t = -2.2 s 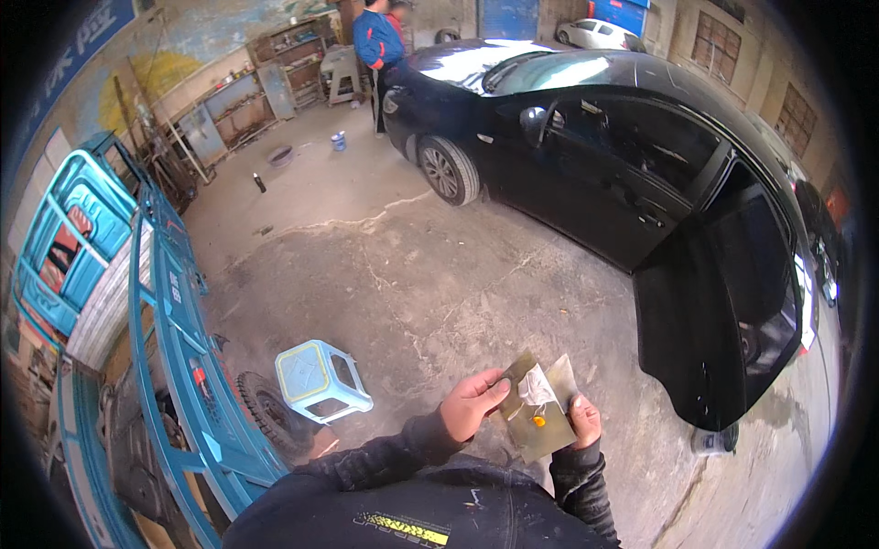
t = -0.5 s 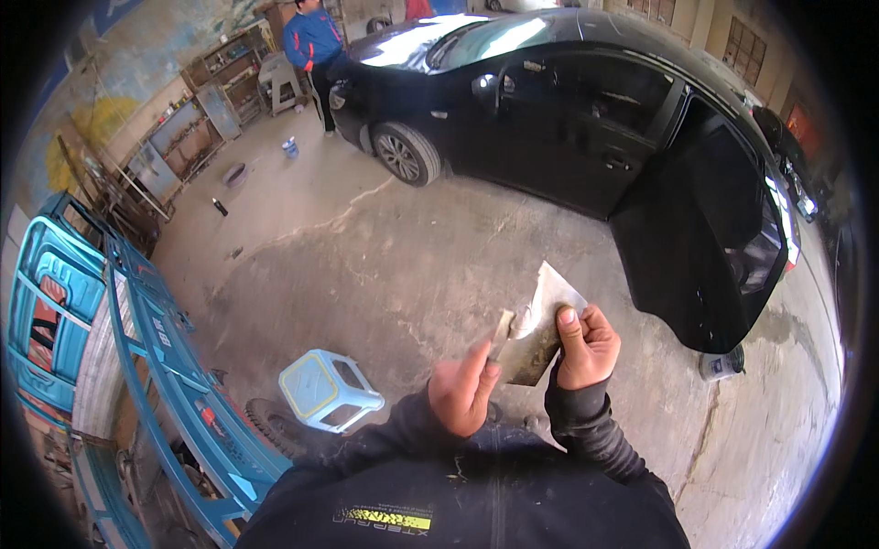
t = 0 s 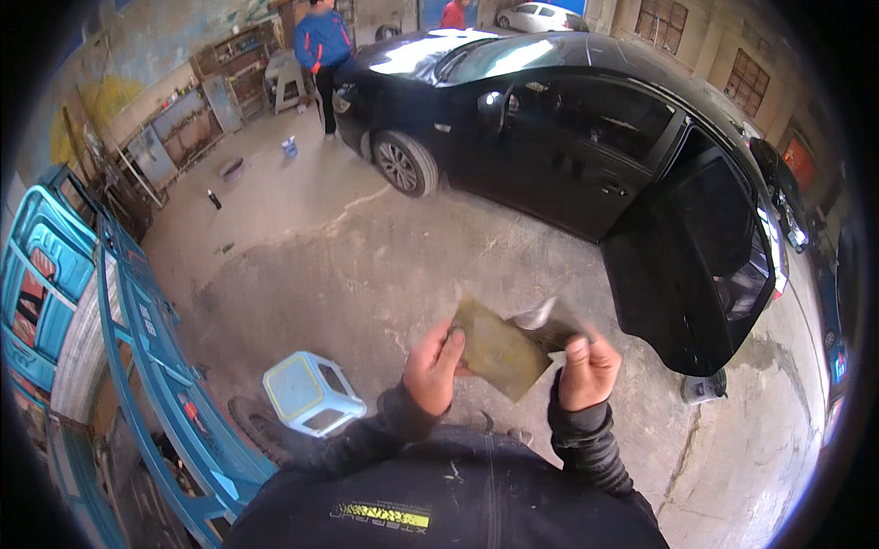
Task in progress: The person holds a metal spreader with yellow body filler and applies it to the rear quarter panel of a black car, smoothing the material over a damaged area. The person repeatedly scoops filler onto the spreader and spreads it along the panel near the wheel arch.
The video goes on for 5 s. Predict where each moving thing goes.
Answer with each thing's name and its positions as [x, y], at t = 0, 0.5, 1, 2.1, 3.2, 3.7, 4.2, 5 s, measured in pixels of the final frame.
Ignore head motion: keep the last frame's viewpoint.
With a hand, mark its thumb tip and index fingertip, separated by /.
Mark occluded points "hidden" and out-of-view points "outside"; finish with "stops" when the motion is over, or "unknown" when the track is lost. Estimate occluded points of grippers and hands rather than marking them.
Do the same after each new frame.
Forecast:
metal filler spreader: [497, 349] [449, 307] [486, 326] [497, 330] [476, 292] [534, 350] [477, 306] [464, 289]
metal filler spreader: [554, 327] [536, 322] [519, 318] [528, 318] [567, 328] [610, 282] [580, 309] [530, 351]
left hand: [457, 333]/[470, 318] [411, 313]/[420, 302] [448, 319]/[455, 301] [463, 316]/[472, 299] [437, 301]/[437, 282] [513, 356]/[512, 335] [431, 303]/[439, 289] [419, 298]/[420, 278]
right hand: [574, 338]/[559, 323] [548, 332]/[543, 313] [528, 335]/[523, 312] [541, 347]/[532, 324] [591, 320]/[578, 317] [648, 282]/[626, 278] [561, 343]/[556, 332] [556, 337]/[546, 335]

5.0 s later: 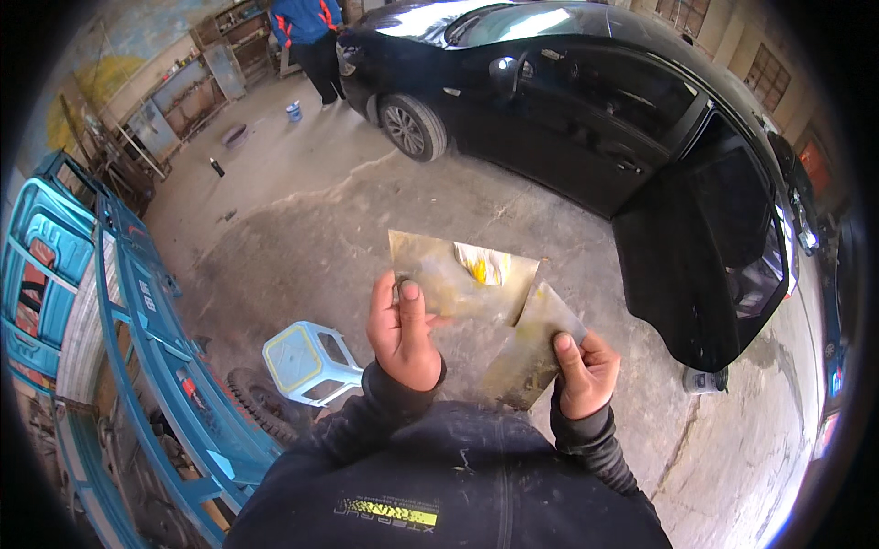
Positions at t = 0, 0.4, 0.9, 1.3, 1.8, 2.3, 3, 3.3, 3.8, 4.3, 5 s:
metal filler spreader: [461, 277] [469, 294] [519, 341] [481, 323] [448, 283] [467, 293] [613, 381] [680, 409] [760, 417] [775, 416] [800, 429]
metal filler spreader: [533, 349] [520, 348] [578, 317] [538, 323] [473, 320] [561, 318] [702, 354] [694, 416] [754, 438] [770, 443] [782, 445]
left hand: [410, 288]/[412, 262] [422, 311]/[421, 284] [499, 370]/[503, 338] [435, 310]/[443, 284] [428, 314]/[418, 291] [415, 289]/[425, 272] [593, 364]/[590, 344] [678, 385]/[677, 368] [753, 423]/[753, 409] [777, 395]/[775, 398] [798, 426]/[801, 422]
right hand: [563, 337]/[551, 331] [550, 332]/[541, 339] [631, 301]/[614, 282] [538, 346]/[535, 320] [504, 339]/[481, 305] [579, 326]/[577, 310] [723, 377]/[709, 361] [685, 441]/[701, 421] [746, 458]/[759, 443] [754, 468]/[759, 462] [785, 455]/[780, 453]

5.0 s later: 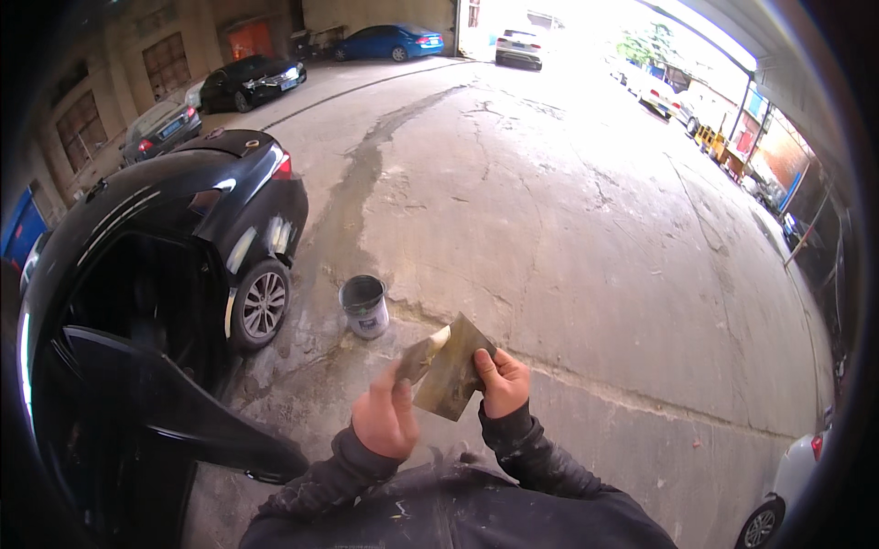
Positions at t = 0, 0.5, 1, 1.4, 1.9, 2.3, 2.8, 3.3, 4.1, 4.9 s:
metal filler spreader: [420, 357] [366, 222] [327, 194] [320, 187] [305, 237] [234, 264] [211, 265] [223, 250] [241, 250] [211, 254]
metal filler spreader: [455, 368] [416, 254] [365, 212] [341, 195] [298, 191] [270, 207] [225, 236] [265, 224] [255, 228] [271, 240]
left hand: [406, 386]/[401, 361] [338, 227]/[343, 219] [315, 200]/[315, 197] [323, 194]/[314, 189] [300, 246]/[286, 250] [219, 283]/[215, 290] [207, 280]/[200, 284] [219, 268]/[209, 275] [221, 268]/[217, 274] [203, 274]/[194, 278]
right hand: [481, 348]/[472, 362] [440, 235]/[431, 241] [378, 194]/[380, 207] [344, 175]/[340, 186] [307, 170]/[299, 175] [287, 240]/[276, 245] [239, 230]/[225, 232] [267, 203]/[266, 214] [264, 224]/[257, 229] [262, 228]/[259, 242]

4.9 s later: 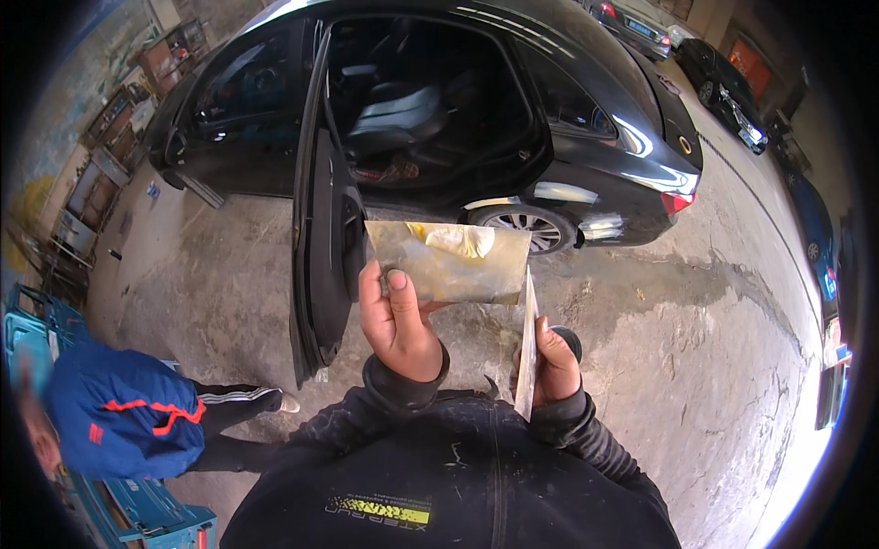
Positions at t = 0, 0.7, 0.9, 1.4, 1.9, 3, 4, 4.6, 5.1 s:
metal filler spreader: [448, 262] [446, 268] [449, 274] [497, 316] [482, 307] [501, 341] [495, 358] [501, 295] [524, 351]
metal filler spreader: [527, 343] [527, 332] [516, 329] [543, 314] [533, 299] [606, 278] [554, 333] [536, 331] [641, 274]
left hand: [394, 279]/[397, 248] [392, 286]/[391, 250] [398, 297]/[393, 258] [479, 344]/[479, 316] [435, 299]/[440, 276] [458, 296]/[480, 285] [464, 300]/[484, 286] [476, 315]/[472, 285] [505, 358]/[512, 327]
right hand: [548, 312]/[519, 321] [568, 316]/[546, 302] [552, 316]/[539, 322] [580, 300]/[569, 314] [537, 326]/[531, 299] [644, 269]/[626, 266] [544, 339]/[544, 336] [573, 309]/[569, 324] [686, 272]/[672, 261]

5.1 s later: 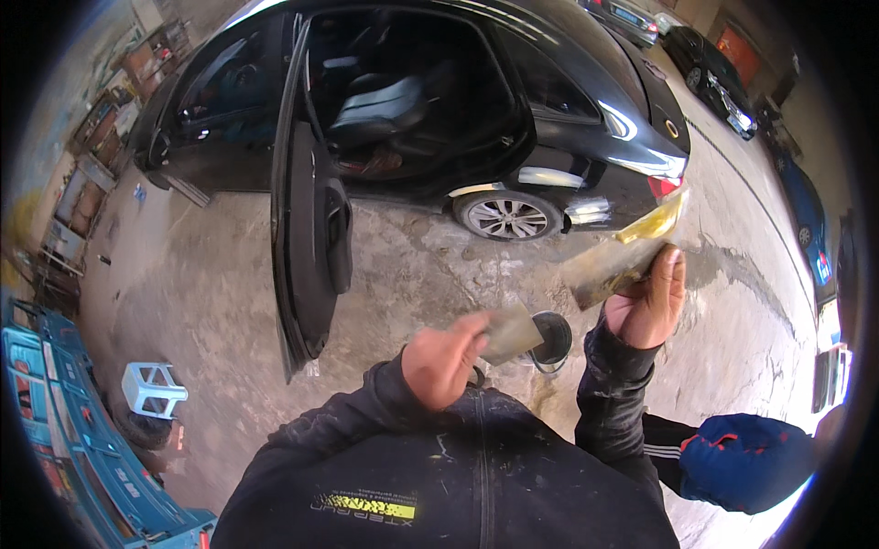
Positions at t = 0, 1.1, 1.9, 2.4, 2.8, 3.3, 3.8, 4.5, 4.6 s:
metal filler spreader: [505, 335] [472, 288] [494, 296] [446, 239] [468, 269] [496, 285] [442, 270] [476, 276] [456, 256]
metal filler spreader: [625, 253] [542, 299] [553, 288] [471, 263] [535, 272] [539, 271] [540, 273] [540, 276] [566, 279]
left hand: [486, 342]/[492, 310] [413, 279]/[422, 260] [454, 284]/[458, 264] [422, 266]/[410, 243] [411, 258]/[421, 240] [474, 313]/[475, 289] [385, 262]/[393, 244] [418, 265]/[427, 246] [401, 261]/[407, 239]
right hand: [672, 250]/[657, 239] [549, 315]/[543, 288] [572, 300]/[563, 270] [505, 295]/[486, 259] [553, 293]/[547, 268] [586, 253]/[567, 261] [531, 295]/[515, 269] [561, 300]/[556, 276] [590, 288]/[580, 277]

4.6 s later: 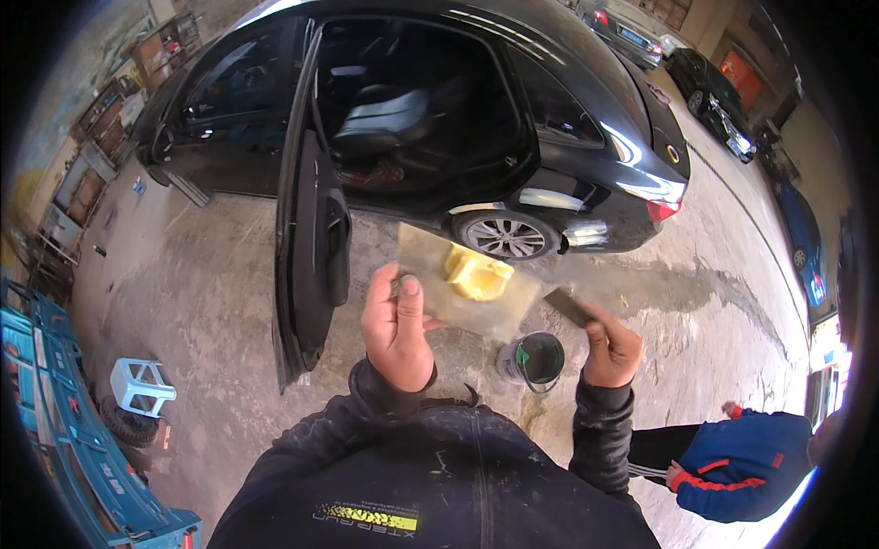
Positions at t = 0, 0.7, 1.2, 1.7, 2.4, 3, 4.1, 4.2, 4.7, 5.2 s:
metal filler spreader: [466, 283] [494, 322] [473, 274] [478, 287] [512, 325] [490, 282] [497, 322] [476, 304] [476, 285] [468, 279]
metal filler spreader: [569, 307] [531, 319] [496, 306] [580, 318] [555, 321] [547, 304] [548, 316] [545, 315] [533, 307] [551, 320]
left hand: [412, 286]/[417, 263] [453, 307]/[453, 285] [451, 300]/[440, 274] [422, 290]/[425, 264] [479, 307]/[482, 282] [454, 297]/[450, 272] [459, 305]/[460, 285] [426, 287]/[435, 268] [442, 303]/[437, 277] [435, 296]/[427, 264]
right hand: [591, 318]/[583, 305] [555, 345]/[549, 314] [520, 334]/[512, 302] [607, 326]/[596, 313] [573, 340]/[569, 313] [557, 340]/[555, 309] [561, 336]/[559, 307] [542, 332]/[538, 307] [530, 344]/[530, 316] [583, 308]/[571, 314]

